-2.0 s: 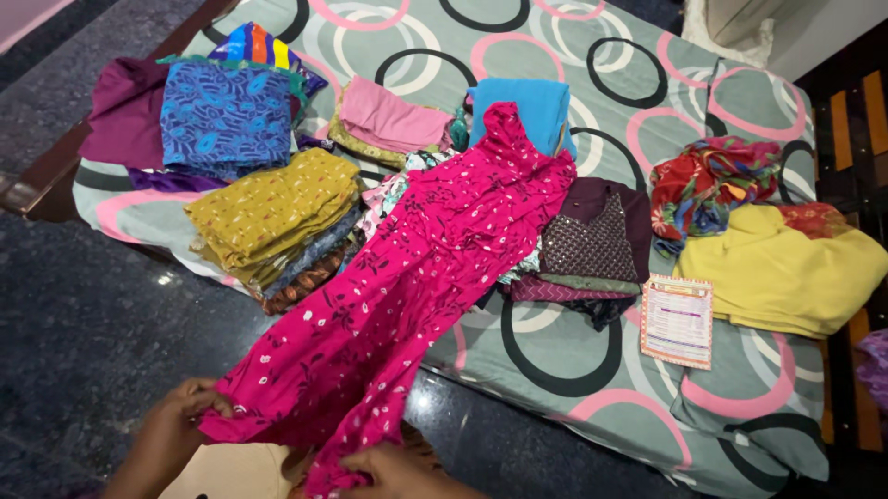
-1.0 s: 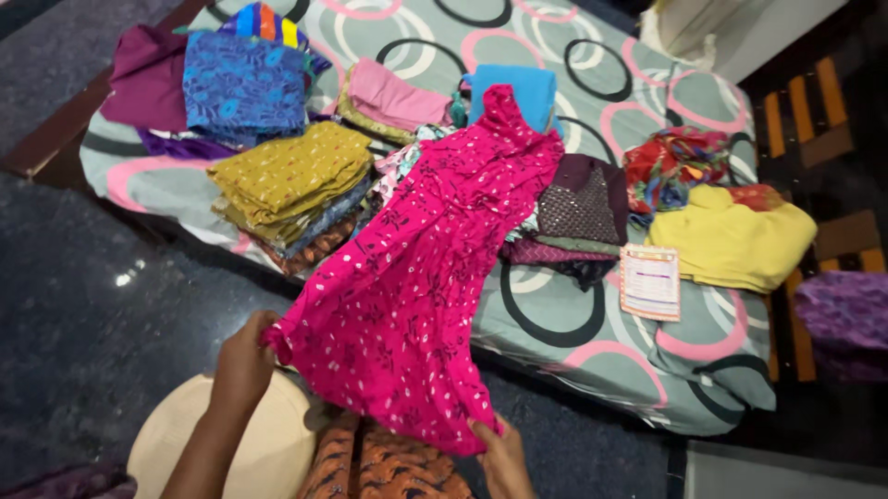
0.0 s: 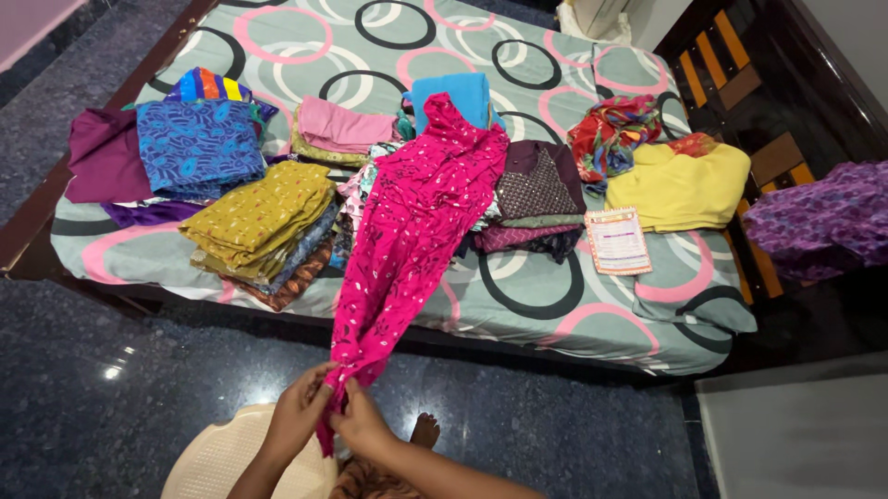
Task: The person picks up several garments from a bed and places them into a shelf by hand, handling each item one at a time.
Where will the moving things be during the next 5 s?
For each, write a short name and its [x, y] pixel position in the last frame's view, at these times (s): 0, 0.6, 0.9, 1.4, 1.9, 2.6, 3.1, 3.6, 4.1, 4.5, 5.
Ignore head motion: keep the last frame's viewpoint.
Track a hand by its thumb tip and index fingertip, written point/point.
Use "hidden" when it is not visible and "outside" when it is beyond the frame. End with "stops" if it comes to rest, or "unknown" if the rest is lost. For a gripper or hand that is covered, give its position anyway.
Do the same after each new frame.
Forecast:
bright pink floral dress: [413, 236] [402, 241] [402, 236] [410, 234] [412, 234] [425, 189] [431, 187] [428, 194] [423, 193] [419, 193] [410, 175]
left hand: [331, 386]/[335, 366] [301, 378]/[298, 371] [330, 359]/[328, 348] [334, 385]/[341, 359] [324, 400]/[325, 365] [302, 308]/[313, 309] [359, 259]/[361, 265] [378, 232]/[347, 234] [348, 232]/[339, 240] [364, 218]/[347, 229] [349, 205]/[339, 222]
right hand: [330, 417]/[330, 387] [349, 435]/[343, 408] [342, 472]/[388, 397] [365, 411]/[355, 395] [333, 424]/[358, 361] [389, 282]/[400, 242] [465, 132]/[462, 131] [470, 182]/[484, 179] [484, 178]/[486, 166] [434, 154]/[441, 153] [410, 111]/[410, 98]

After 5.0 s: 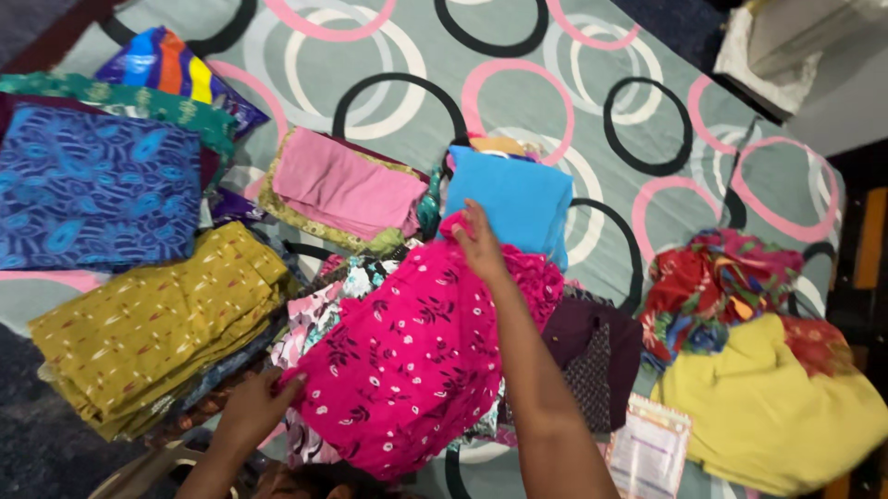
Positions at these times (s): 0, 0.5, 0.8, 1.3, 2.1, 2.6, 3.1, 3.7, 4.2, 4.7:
bright pink floral dress: [413, 347] [419, 339] [423, 349] [431, 355] [429, 359] [426, 360] [422, 361] [422, 363] [431, 360] [436, 361]
left hand: [302, 380]/[286, 388] [298, 371]/[276, 354] [350, 391]/[336, 365] [320, 385]/[309, 369] [301, 376]/[291, 377] [305, 381]/[295, 378] [304, 382]/[295, 380] [306, 384]/[297, 382] stops
right hand: [457, 227]/[467, 204] [506, 333]/[511, 324] [533, 259]/[532, 261] [533, 349]/[526, 323] [525, 336]/[521, 333] [518, 310]/[526, 299] [536, 286]/[533, 282] [522, 293]/[530, 279] [575, 330]/[569, 330] [589, 362]/[592, 359]

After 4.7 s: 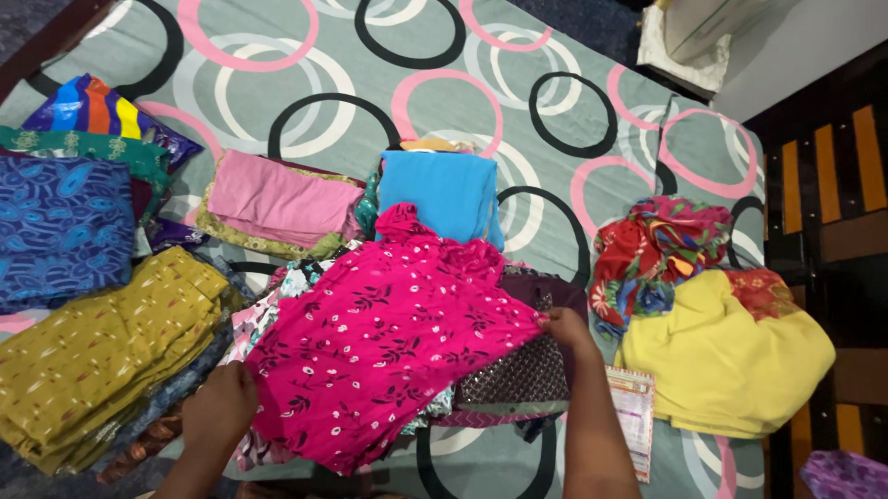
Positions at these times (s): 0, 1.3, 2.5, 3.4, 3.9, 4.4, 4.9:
bright pink floral dress: [380, 338] [373, 337] [376, 327] [315, 410] [370, 359] [378, 312] [388, 306]
left hand: [249, 377]/[244, 379] [259, 387]/[245, 387] [284, 370]/[297, 369] [195, 470]/[239, 427] [335, 303]/[334, 300] [318, 381]/[363, 343] [378, 338]/[413, 319]
right hand: [534, 318]/[538, 316] [516, 248]/[507, 241] [324, 452]/[356, 405] outside [460, 382]/[449, 356] [349, 408]/[388, 338] [427, 375]/[437, 352]

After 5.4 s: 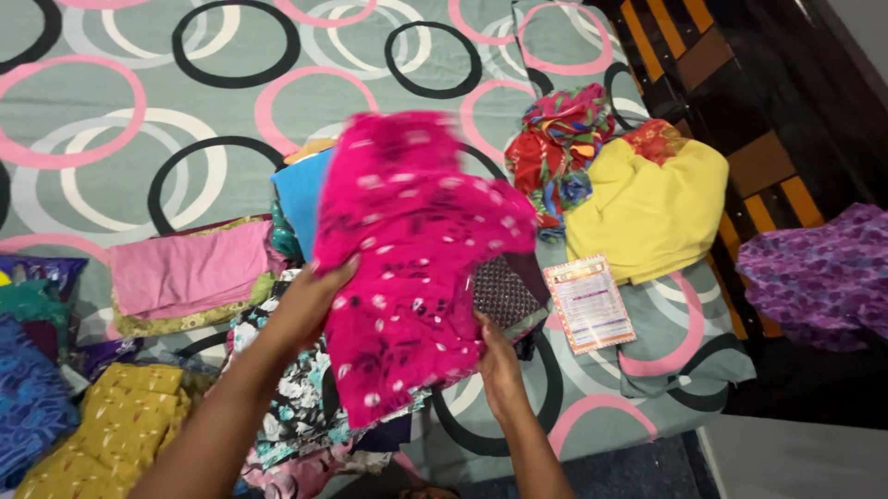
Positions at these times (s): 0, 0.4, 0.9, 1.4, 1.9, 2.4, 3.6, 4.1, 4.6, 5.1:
bright pink floral dress: [405, 270] [342, 368] [344, 369] [347, 362] [348, 364] [346, 358] [354, 362] [356, 354] [346, 354] [348, 352]
left hand: [351, 261]/[357, 253] [297, 421]/[306, 410] [303, 335]/[268, 307] [289, 335]/[276, 320] [282, 338]/[251, 330] [269, 360]/[246, 348] [305, 335]/[277, 324] [301, 318]/[291, 309] [237, 351]/[196, 361] [322, 389]/[318, 386]
right hand: [488, 327]/[474, 314] [446, 360]/[449, 349] [429, 372]/[440, 362] [440, 352]/[442, 342] [407, 446]/[411, 440] [412, 405]/[409, 407] [414, 396]/[404, 399] [417, 391]/[407, 393] [413, 395]/[438, 384] [404, 413]/[396, 427]

